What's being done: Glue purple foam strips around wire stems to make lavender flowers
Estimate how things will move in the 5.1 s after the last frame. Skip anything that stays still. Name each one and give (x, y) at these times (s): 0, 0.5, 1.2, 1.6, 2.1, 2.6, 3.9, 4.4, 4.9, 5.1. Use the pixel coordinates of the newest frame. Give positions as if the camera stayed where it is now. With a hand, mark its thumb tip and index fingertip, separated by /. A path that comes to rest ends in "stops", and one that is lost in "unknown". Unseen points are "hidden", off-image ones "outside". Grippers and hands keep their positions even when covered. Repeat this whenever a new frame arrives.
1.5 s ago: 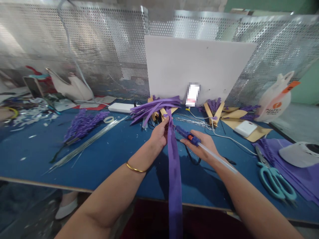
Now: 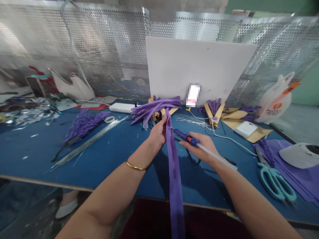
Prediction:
long purple foam strip: (174, 169) (175, 169) (176, 169) (173, 167) (202, 125) (193, 127) (191, 133) stops
blue hot glue gun: (189, 139) (188, 139) (194, 134) stops
left hand: (168, 116)/(170, 119) (167, 116)/(169, 119) (170, 117)/(172, 119) (167, 115)/(169, 118) (177, 122)/(174, 121) (185, 127)/(182, 125) (189, 134)/(189, 134) (190, 134)/(190, 134) (190, 135)/(190, 136) (189, 135)/(191, 137)
right hand: (182, 142)/(193, 145) (181, 143)/(192, 146) (197, 139)/(198, 135) (178, 146)/(172, 150) (212, 121)/(213, 124) (195, 131)/(201, 131) (193, 133)/(198, 135) (194, 133)/(197, 135) (193, 135)/(195, 137) (192, 136)/(195, 138)

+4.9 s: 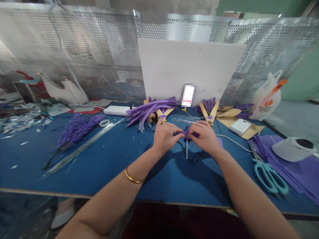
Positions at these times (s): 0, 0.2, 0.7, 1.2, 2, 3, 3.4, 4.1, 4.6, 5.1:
long purple foam strip: (186, 133) (186, 134) (187, 133) (189, 128) (186, 133) (189, 125) (189, 123) (186, 131) stops
left hand: (185, 135)/(186, 136) (185, 135)/(186, 137) (184, 134)/(185, 136) (179, 127)/(178, 130) (185, 133)/(184, 134) (177, 125)/(174, 126) (173, 121)/(171, 123) (183, 131)/(183, 133) (184, 133)/(184, 134) (183, 131)/(182, 132)
right hand: (188, 135)/(191, 137) (187, 136)/(190, 137) (190, 133)/(192, 136) (196, 128)/(199, 130) (188, 134)/(190, 137) (197, 126)/(201, 129) (201, 124)/(204, 127) (190, 132)/(190, 135) (188, 133)/(189, 136) (191, 131)/(193, 133)

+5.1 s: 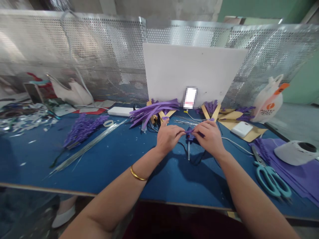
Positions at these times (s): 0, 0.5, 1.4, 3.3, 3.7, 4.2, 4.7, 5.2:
long purple foam strip: (189, 132) (189, 130) (191, 126) (169, 153) (171, 155) stops
left hand: (185, 132)/(185, 133) (182, 130)/(182, 132) (177, 126)/(178, 128) (174, 122)/(175, 125) stops
right hand: (194, 132)/(195, 135) (198, 129)/(199, 132) (201, 127)/(203, 130) (199, 138)/(196, 131) (184, 138)/(189, 140) stops

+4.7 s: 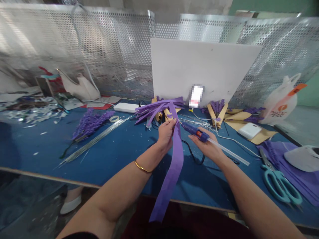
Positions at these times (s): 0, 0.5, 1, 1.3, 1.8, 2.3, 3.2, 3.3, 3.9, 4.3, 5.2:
left hand: (179, 119)/(178, 122) (179, 119)/(178, 123) (179, 118)/(178, 122) (178, 118)/(178, 123) (177, 118)/(177, 122) (176, 116)/(176, 121) (174, 116)/(174, 120) (174, 116)/(173, 120) (172, 115)/(172, 119) (170, 115)/(171, 118) (177, 116)/(177, 119)
right hand: (189, 136)/(198, 140) (190, 136)/(197, 139) (190, 135)/(197, 139) (190, 136)/(198, 140) (189, 136)/(198, 141) (189, 137)/(198, 141) (188, 138)/(196, 143) (188, 139)/(196, 143) (187, 140)/(196, 144) (187, 142)/(195, 146) (202, 136)/(198, 130)

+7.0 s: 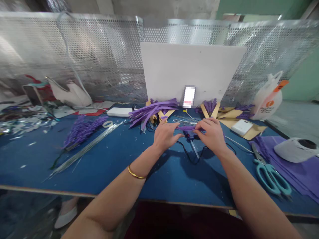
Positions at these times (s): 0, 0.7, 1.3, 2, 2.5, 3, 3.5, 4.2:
left hand: (184, 135)/(183, 125) (184, 132)/(184, 134) (184, 134)/(185, 133) (184, 134)/(185, 133) (184, 135)/(185, 134) (185, 135)/(186, 135) (184, 135)/(185, 135) (177, 130)/(177, 131)
right hand: (195, 130)/(198, 132) (193, 130)/(198, 133) (192, 131)/(196, 134) (191, 133)/(193, 135) (190, 134)/(193, 137) (190, 135)/(191, 137) (193, 132)/(195, 135) (203, 125)/(204, 127)

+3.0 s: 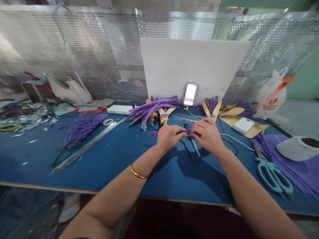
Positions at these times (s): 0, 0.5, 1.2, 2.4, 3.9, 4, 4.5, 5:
long purple foam strip: (188, 132) (189, 130) (191, 124) (176, 131) (167, 138) stops
left hand: (187, 133)/(187, 133) (185, 133)/(186, 133) (178, 127)/(177, 128) (172, 118)/(173, 120) (167, 116)/(171, 118) (167, 116)/(171, 118) (169, 116)/(173, 119) (170, 115)/(172, 119)
right hand: (191, 133)/(192, 135) (194, 130)/(196, 133) (205, 123)/(206, 125) (183, 147)/(176, 141) (182, 136)/(184, 136) (182, 136)/(184, 135) (181, 137)/(186, 138) (181, 137)/(187, 139)

